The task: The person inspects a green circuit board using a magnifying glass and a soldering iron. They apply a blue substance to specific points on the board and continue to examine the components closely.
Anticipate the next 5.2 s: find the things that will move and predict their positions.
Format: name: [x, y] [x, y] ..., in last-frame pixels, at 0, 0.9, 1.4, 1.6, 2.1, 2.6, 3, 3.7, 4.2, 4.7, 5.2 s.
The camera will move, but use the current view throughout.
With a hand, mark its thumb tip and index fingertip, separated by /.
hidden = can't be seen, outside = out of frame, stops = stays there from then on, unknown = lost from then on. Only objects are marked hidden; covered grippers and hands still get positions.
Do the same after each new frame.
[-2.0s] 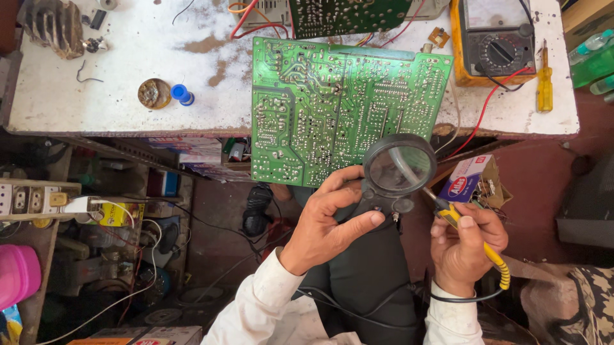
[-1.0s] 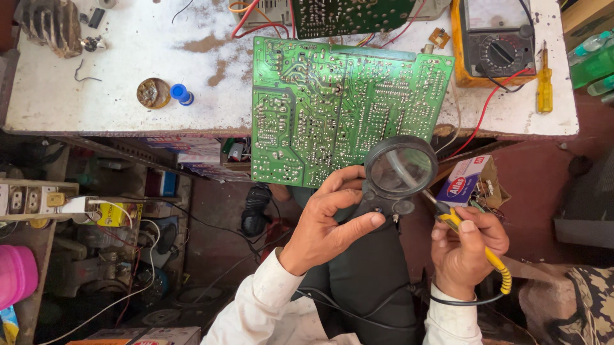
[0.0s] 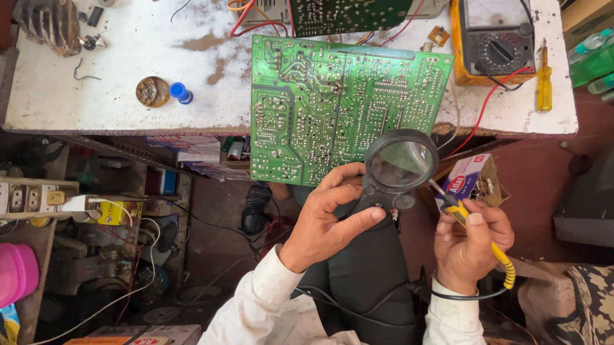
black magnifying glass: [396, 180] [396, 181] [394, 183] [394, 183] [432, 180] [435, 224] [413, 224] [358, 188] [378, 181] stops
yellow-handled soldering iron: [461, 212] [453, 216] [452, 216] [452, 216] [535, 243] [410, 139] [378, 128] [519, 199] [449, 230] [444, 223] [442, 222]
left hand: [381, 219]/[379, 199] [379, 219]/[379, 200] [378, 219]/[378, 199] [379, 219]/[379, 200] [411, 221]/[412, 205] [432, 252]/[444, 248] [411, 249]/[420, 249] [351, 223]/[348, 209] [367, 217]/[364, 201] stops
right hand: [476, 218]/[466, 212] [468, 222]/[464, 217] [465, 222]/[461, 218] [465, 221]/[460, 218] [548, 252]/[540, 258] [418, 150]/[417, 136] [379, 130]/[379, 124] [559, 214]/[516, 201] [464, 241]/[463, 238] [456, 231]/[454, 229] [453, 231]/[452, 229]

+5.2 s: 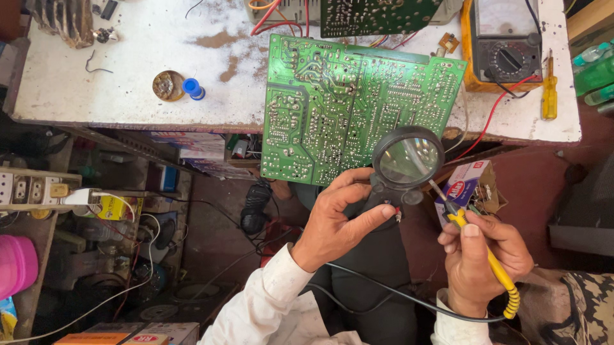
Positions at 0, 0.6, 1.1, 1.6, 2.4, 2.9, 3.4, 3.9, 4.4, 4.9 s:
yellow-handled soldering iron: [460, 218] [458, 219] [463, 220] [460, 222] [473, 223] [468, 219] [468, 221] [464, 221] [469, 223] [459, 221]
right hand: [471, 227]/[470, 225] [470, 226]/[470, 224] [477, 228]/[473, 227] [473, 229]/[471, 227] [491, 230]/[485, 229] [481, 226]/[479, 225] [480, 228]/[478, 227] [476, 228]/[474, 228] [481, 231]/[479, 230] [473, 228]/[471, 227]

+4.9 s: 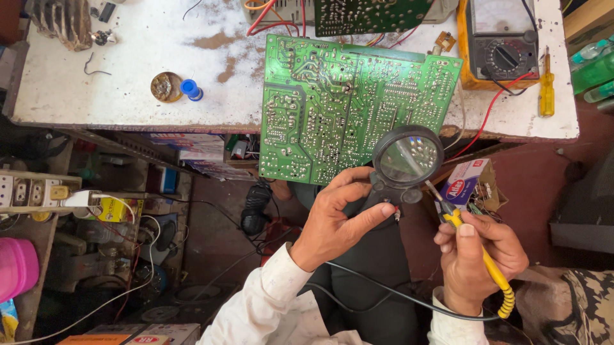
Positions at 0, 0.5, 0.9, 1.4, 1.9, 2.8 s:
black magnifying glass: [403, 176] [404, 176] [404, 177] [404, 177] [408, 169] [412, 166]
yellow-handled soldering iron: [454, 218] [460, 223] [457, 223] [460, 225] [475, 224] [469, 218]
right hand: [467, 226]/[465, 225] [472, 230]/[470, 229] [469, 229]/[468, 227] [473, 232]/[472, 231] [491, 233]/[483, 231] [483, 228]/[480, 225]

